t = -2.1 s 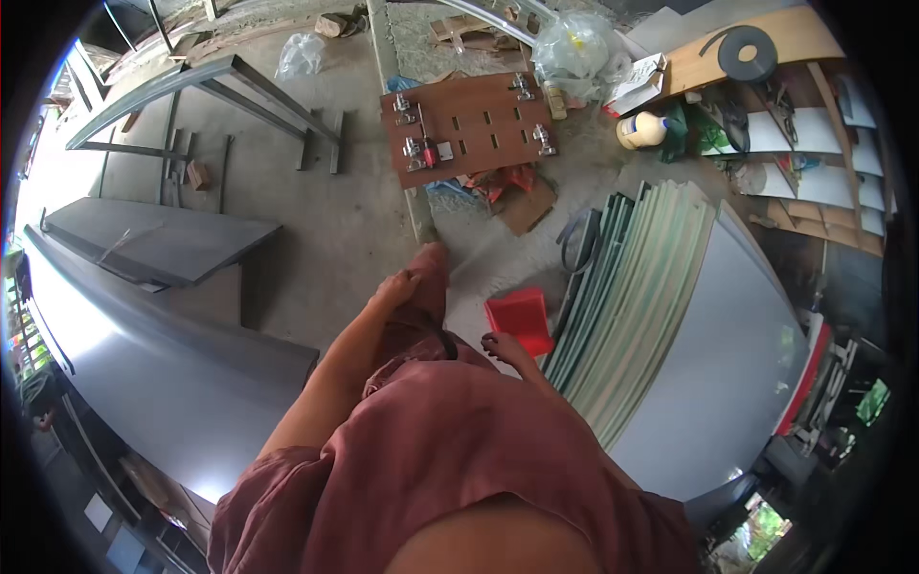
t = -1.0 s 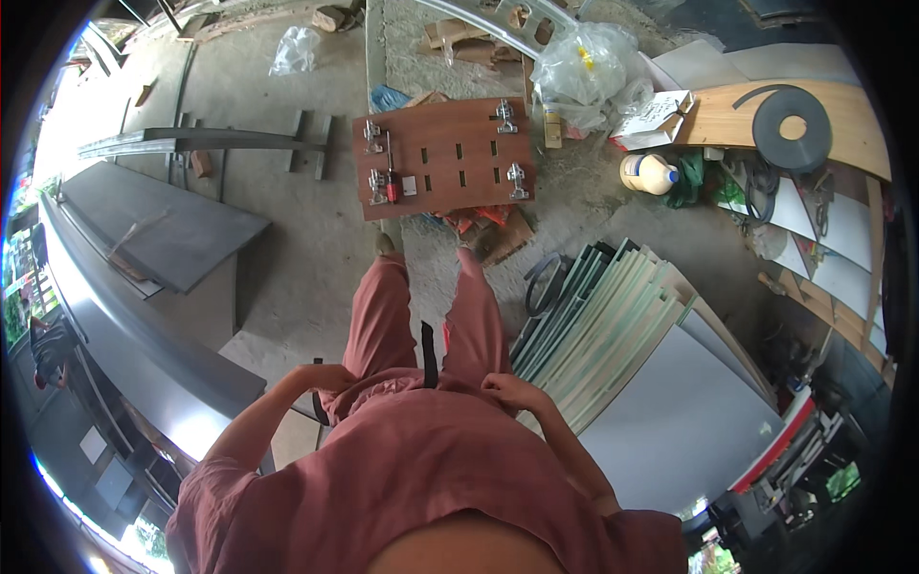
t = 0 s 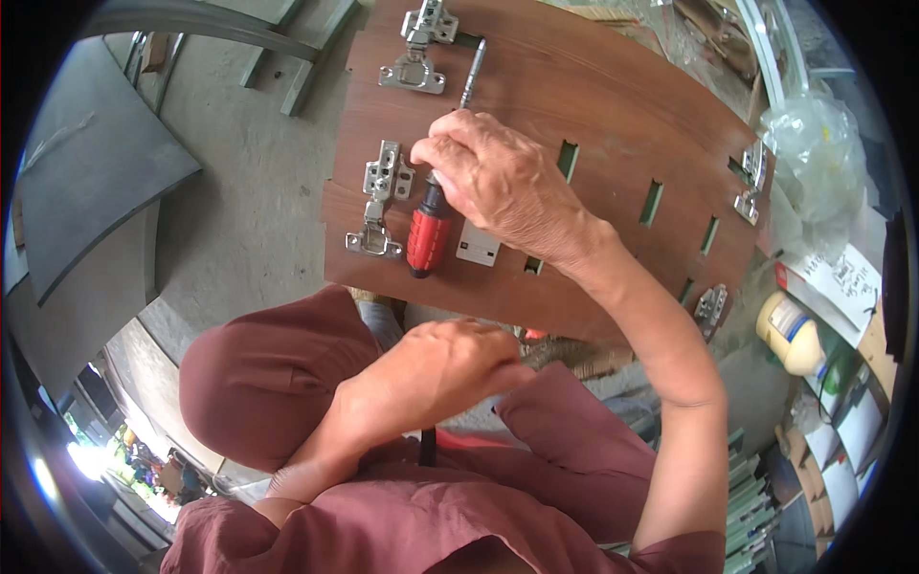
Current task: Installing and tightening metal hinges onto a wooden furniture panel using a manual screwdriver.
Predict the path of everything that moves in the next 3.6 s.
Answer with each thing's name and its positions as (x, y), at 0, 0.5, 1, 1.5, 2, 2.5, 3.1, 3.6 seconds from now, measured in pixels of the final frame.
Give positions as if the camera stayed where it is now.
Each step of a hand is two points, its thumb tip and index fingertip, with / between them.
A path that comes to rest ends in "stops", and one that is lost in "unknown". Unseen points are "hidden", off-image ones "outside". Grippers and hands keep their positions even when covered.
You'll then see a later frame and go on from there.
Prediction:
red and black screwdriver: (435, 205) (436, 217) (547, 96) (822, 204) (768, 224) (695, 172) (641, 171) (612, 235)
metal cabinet hinge: (381, 198) (381, 198) (381, 198) (384, 172) (517, 184) (522, 192) stops
left hand: (520, 371)/(499, 360) (562, 408)/(535, 383) (548, 383)/(538, 350) (401, 201)/(360, 163) (510, 215)/(501, 187) (532, 225)/(506, 184) (536, 225)/(506, 185) (533, 235)/(502, 192)
right hand: (443, 175)/(426, 155) (448, 216)/(419, 198) (536, 125)/(543, 79) (864, 250)/(861, 152) (804, 294)/(794, 162) (671, 180)/(700, 128) (606, 213)/(654, 120) (580, 321)/(595, 192)

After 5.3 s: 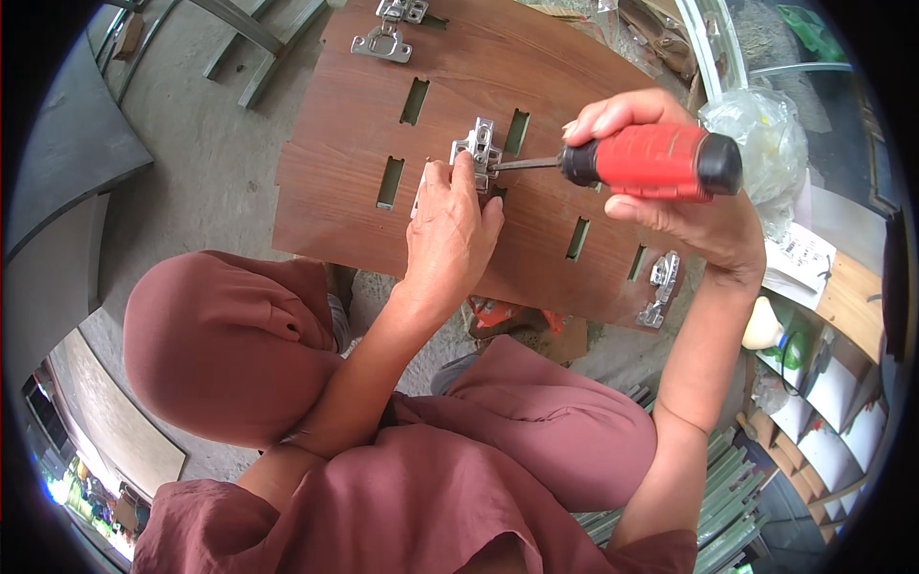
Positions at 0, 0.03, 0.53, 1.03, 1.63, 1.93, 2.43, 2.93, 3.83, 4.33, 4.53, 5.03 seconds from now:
red and black screwdriver: (625, 161) (629, 160) (629, 149) (623, 151) (622, 182) (619, 169) (622, 150) (618, 150) (636, 92) (563, 105) (557, 123) (565, 123)
right hand: (597, 237)/(596, 115) (599, 233)/(597, 112) (613, 205)/(606, 92) (607, 232)/(606, 88) (613, 270)/(608, 118) (608, 264)/(605, 106) (597, 221)/(600, 96) (583, 212)/(586, 115) (589, 144)/(631, 57) (497, 160)/(521, 94) (524, 175)/(533, 65) (537, 193)/(542, 54)

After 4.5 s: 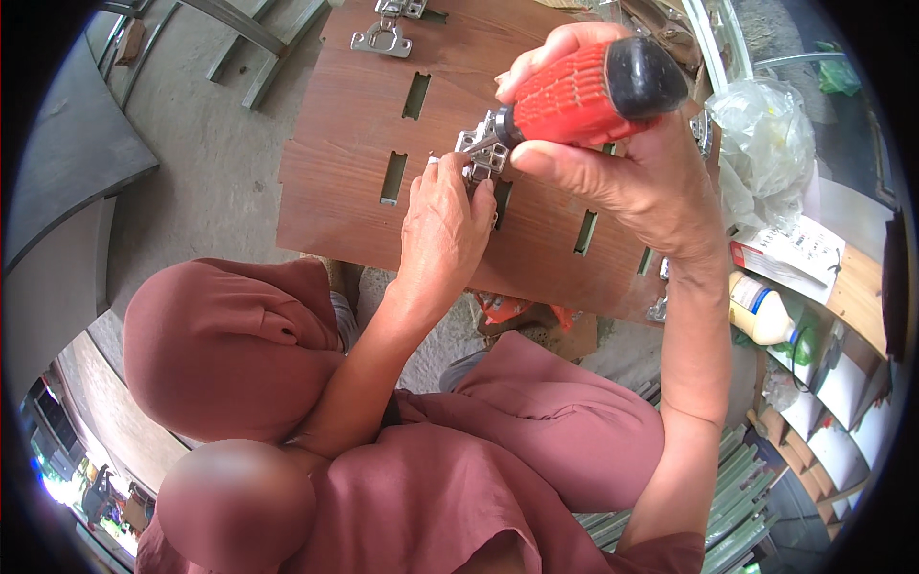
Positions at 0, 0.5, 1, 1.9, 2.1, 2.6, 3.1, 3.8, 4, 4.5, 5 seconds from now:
red and black screwdriver: (553, 106) (560, 105) (557, 115) (569, 137) (561, 115) (554, 115) (564, 113) (559, 110) (566, 111) (560, 90) (569, 81)
right hand: (520, 161)/(526, 48) (534, 178)/(533, 37) (541, 181)/(527, 37) (540, 225)/(521, 80) (520, 208)/(514, 73) (530, 195)/(515, 56) (524, 206)/(521, 63) (531, 180)/(530, 62) (527, 193)/(524, 62) (512, 172)/(513, 50) (528, 143)/(530, 43)

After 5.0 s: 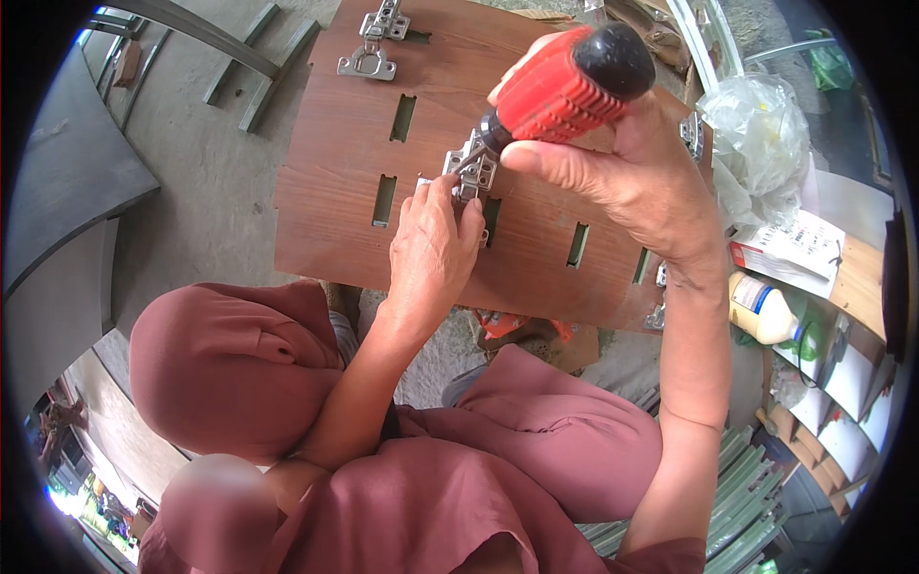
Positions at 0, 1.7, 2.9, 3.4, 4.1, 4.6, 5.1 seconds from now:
red and black screwdriver: (543, 100) (519, 109) (574, 90) (561, 109) (595, 114) (578, 129) (602, 117)
left hand: (473, 207)/(450, 183) (470, 217)/(449, 190) (472, 208)/(452, 179) (471, 209)/(451, 180) (473, 209)/(455, 172) (472, 208)/(461, 162) (472, 210)/(465, 167)
right hand: (504, 167)/(504, 64) (491, 184)/(482, 82) (525, 124)/(544, 79) (550, 164)/(554, 60) (619, 136)/(589, 16) (641, 133)/(591, 36) (640, 173)/(596, 17)

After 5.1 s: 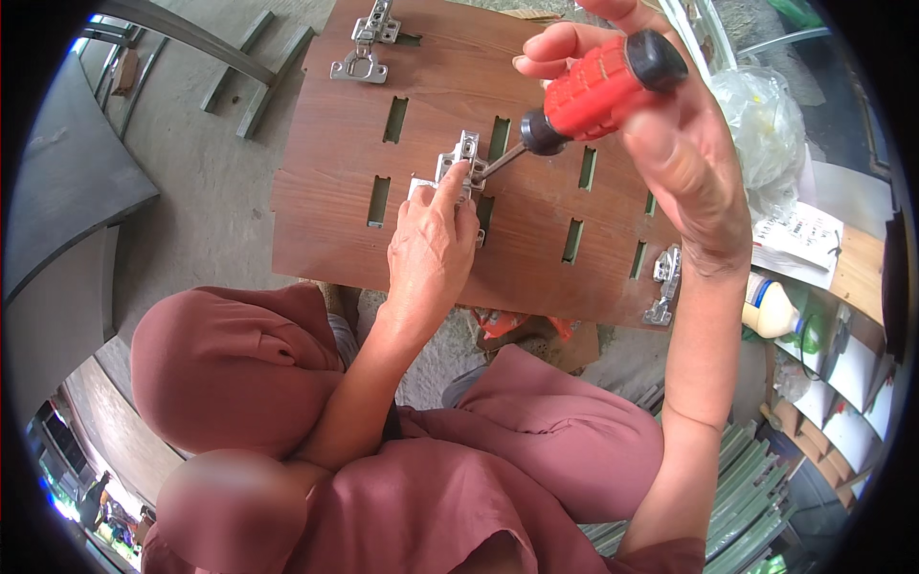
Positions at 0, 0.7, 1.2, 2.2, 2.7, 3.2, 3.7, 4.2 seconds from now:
red and black screwdriver: (582, 103) (574, 109) (578, 106) (578, 127) (578, 122) (578, 114) (627, 54) (541, 70)
left hand: (466, 208)/(458, 166) (467, 208)/(456, 165) (467, 207)/(458, 165) (467, 209)/(447, 166) (468, 207)/(449, 166) (468, 209)/(448, 169) (464, 221)/(465, 172) (464, 221)/(473, 181)
right hand: (619, 155)/(573, 8) (549, 139)/(546, 20) (577, 174)/(551, 42) (561, 189)/(545, 52) (566, 185)/(539, 49) (545, 187)/(535, 66) (625, 51)/(627, 24) (515, 106)/(534, 55)

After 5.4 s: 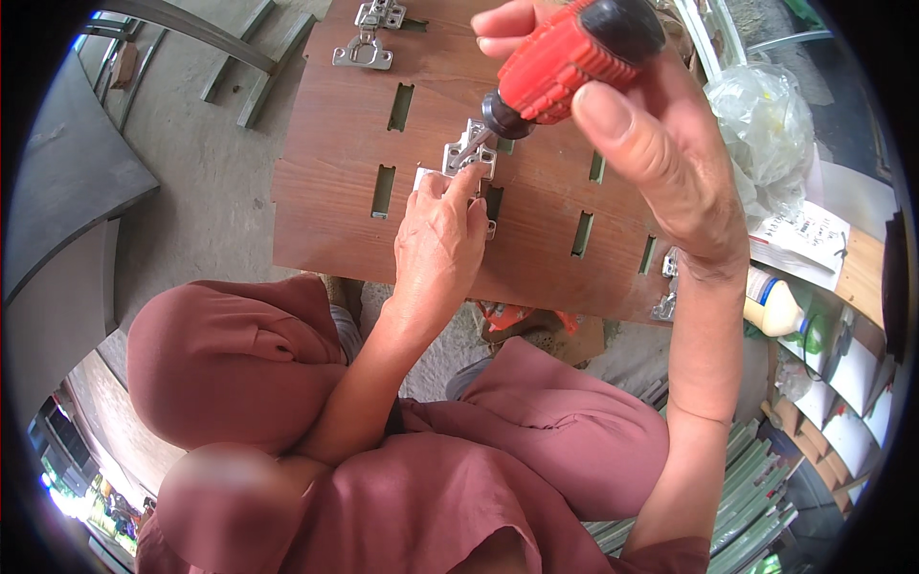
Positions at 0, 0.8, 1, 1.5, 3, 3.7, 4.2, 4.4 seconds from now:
red and black screwdriver: (544, 77) (560, 109) (554, 101) (565, 96) (549, 136) (632, 82) (611, 103) (604, 106)
right hand: (556, 61)/outside (598, 249)/outside (579, 198)/(536, 4) (609, 271)/(552, 0) (496, 243)/(488, 104) (670, 53)/outside (552, 124)/(574, 65) (551, 127)/(572, 64)

